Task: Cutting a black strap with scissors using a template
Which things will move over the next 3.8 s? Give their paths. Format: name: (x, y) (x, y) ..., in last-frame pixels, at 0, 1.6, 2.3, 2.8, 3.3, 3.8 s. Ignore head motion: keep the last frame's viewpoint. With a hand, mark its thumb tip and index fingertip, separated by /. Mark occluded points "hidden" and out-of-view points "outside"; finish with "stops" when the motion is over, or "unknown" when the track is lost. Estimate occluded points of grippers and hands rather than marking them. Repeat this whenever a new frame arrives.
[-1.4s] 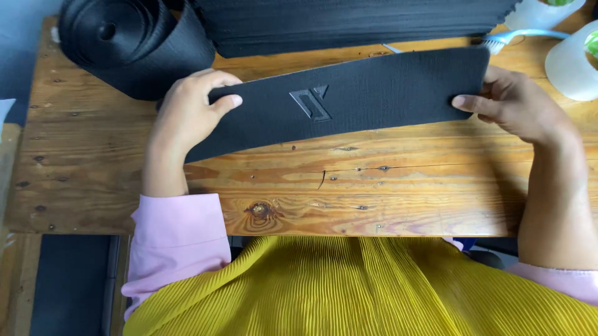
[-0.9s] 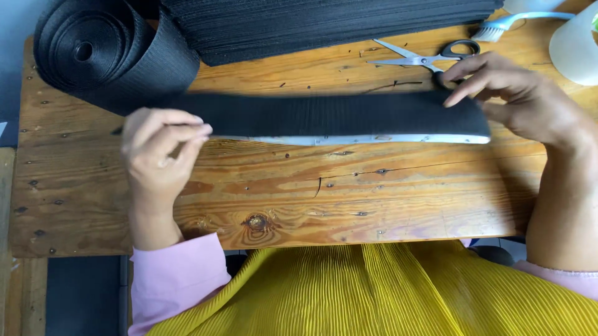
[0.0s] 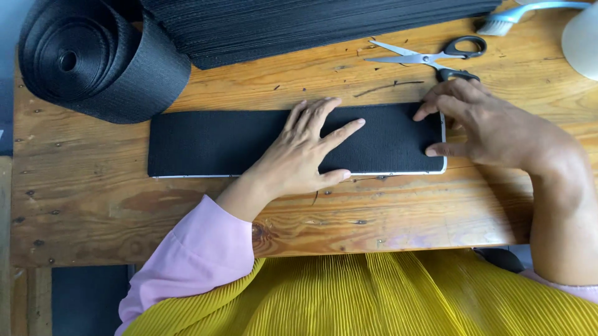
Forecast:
black woven strap piece: (280, 138) (268, 135) (375, 37) (383, 162) (319, 185) (312, 196)
template with white printed backing: (336, 175) (235, 144) stops
left hand: (348, 173)/(362, 120) (351, 164)/(369, 119) (242, 155)/(214, 130) (318, 271)/(303, 276) (310, 94)/(309, 85) (312, 97)/(315, 88)
right hand: (433, 154)/(420, 119) (400, 120)/(412, 90) outside outside (337, 77)/(337, 32) (345, 86)/(362, 91)

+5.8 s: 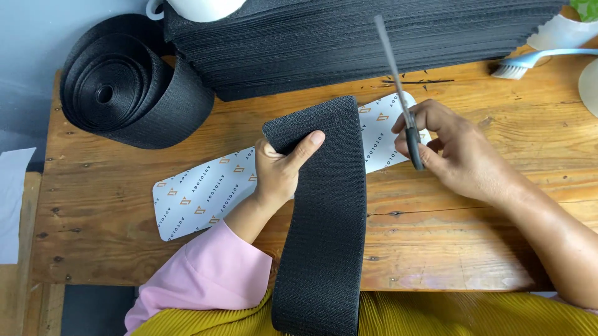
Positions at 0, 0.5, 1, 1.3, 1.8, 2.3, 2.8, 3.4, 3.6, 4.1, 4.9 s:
black-handled scissors: (406, 114) (381, 127) (379, 136) stops
left hand: (319, 134)/(321, 129) (322, 138)/(323, 135) (323, 140)/(321, 131) (324, 140)/(324, 134) (325, 142)/(323, 134) (324, 140)/(322, 141) (325, 140)/(323, 134) (327, 141)/(322, 135) (329, 143)/(322, 141) stops
right hand: (401, 145)/(410, 143) (391, 181)/(409, 154) (386, 189)/(412, 156) (385, 189)/(411, 155) (386, 188)/(413, 154) (385, 187)/(413, 154) (387, 181)/(413, 147) (383, 186)/(408, 152) (382, 186)/(410, 149) (383, 186)/(416, 147) (384, 189)/(416, 148)

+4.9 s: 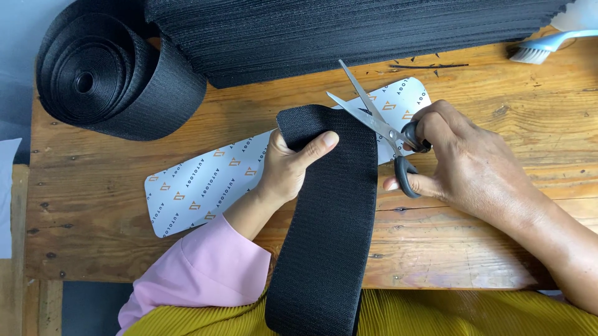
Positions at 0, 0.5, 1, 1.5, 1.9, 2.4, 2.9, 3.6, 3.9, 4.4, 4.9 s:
black-handled scissors: (390, 133) (390, 133) (390, 134) (391, 133) (391, 133) (391, 133) (392, 132) (392, 132) (392, 131) (393, 132) (473, 79)
right hand: (390, 185)/(426, 141) (392, 183)/(426, 141) (392, 183)/(425, 141) (391, 185)/(426, 139) (392, 186)/(427, 139) (392, 184)/(427, 137) (393, 183)/(427, 135) (393, 179)/(429, 136) (394, 179)/(430, 137) (392, 183)/(431, 141) (437, 136)/(459, 121)

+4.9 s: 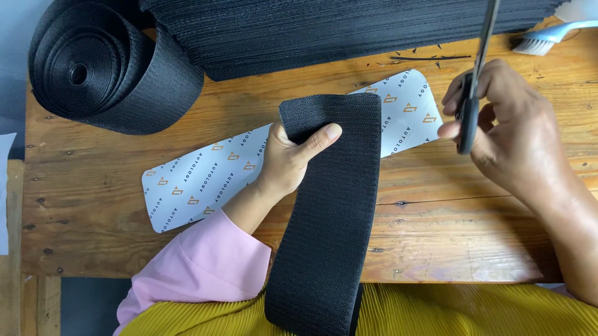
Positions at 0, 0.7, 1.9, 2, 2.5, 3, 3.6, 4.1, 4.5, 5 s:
black-handled scissors: (477, 70) (433, 86) (390, 122) (391, 122) (389, 123) (389, 123) (389, 123) (405, 112) (475, 67) (427, 90)
left hand: (336, 129)/(333, 130) (339, 132)/(340, 124) (331, 127)/(325, 125) (331, 127)/(325, 125) (333, 127)/(327, 121) (331, 127)/(327, 124) (332, 127)/(329, 116) (333, 128)/(331, 119) (338, 129)/(339, 123) (335, 126)/(337, 119)
right hand: (440, 129)/(462, 113) (416, 127)/(417, 124) (392, 177)/(423, 140) (392, 177)/(423, 141) (390, 176)/(421, 141) (390, 175)/(421, 139) (391, 174)/(423, 140) (405, 160)/(420, 132) (442, 106)/(446, 101) (411, 137)/(419, 127)

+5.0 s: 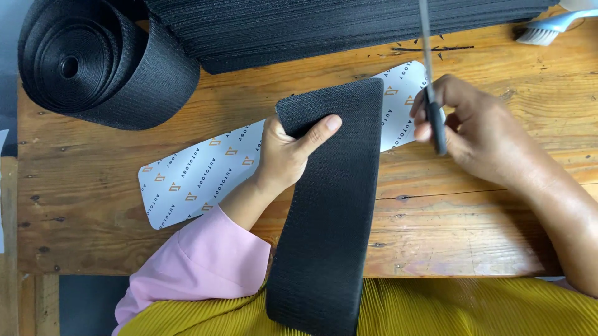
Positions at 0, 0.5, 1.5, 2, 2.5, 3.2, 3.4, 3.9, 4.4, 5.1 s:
black-handled scissors: (430, 82) (393, 107) (392, 104) (396, 103) (395, 105) (396, 105) (396, 105) (397, 105) (473, 58) (410, 85)
left hand: (336, 120)/(337, 113) (324, 109)/(321, 84) (327, 111)/(323, 85) (328, 112)/(326, 89) (329, 114)/(329, 94) (331, 114)/(330, 95) (331, 114)/(330, 96) (331, 115)/(330, 96) (328, 107)/(327, 71) (319, 106)/(325, 78)
right hand: (413, 131)/(421, 120) (397, 159)/(410, 132) (393, 156)/(428, 111) (396, 154)/(427, 113) (396, 156)/(428, 110) (394, 157)/(432, 111) (395, 158)/(430, 109) (395, 156)/(431, 111) (433, 102)/(454, 90) (404, 139)/(414, 121)

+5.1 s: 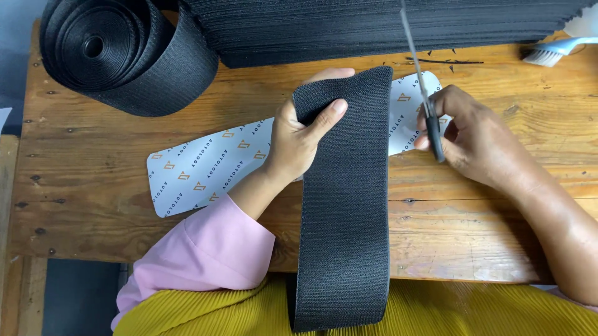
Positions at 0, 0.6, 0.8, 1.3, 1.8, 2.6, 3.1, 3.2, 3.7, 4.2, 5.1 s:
black woven strap piece: (345, 215) (344, 215) (345, 215) (345, 215) (345, 216) (345, 216) (346, 210) (347, 211) (363, 229) (412, 227) (389, 226)
black-handled scissors: (423, 91) (407, 107) (406, 105) (406, 105) (405, 105) (408, 104) (477, 69) (468, 72) (440, 97) (427, 111) (420, 110)
left hand: (341, 102)/(349, 76) (342, 104)/(344, 83) (344, 106)/(344, 85) (345, 107)/(345, 88) (345, 106)/(346, 87) (347, 109)/(348, 89) (349, 107)/(351, 76) (351, 108)/(353, 74) (363, 117)/(369, 81) (361, 131)/(368, 107) (355, 123)/(362, 107)
right hand: (414, 143)/(425, 126) (408, 153)/(428, 130) (408, 153)/(428, 129) (407, 153)/(431, 128) (407, 154)/(433, 124) (407, 147)/(433, 130) (448, 104)/(453, 103) (442, 111)/(445, 107) (397, 143)/(419, 107) (388, 157)/(399, 119) (427, 169)/(448, 134)

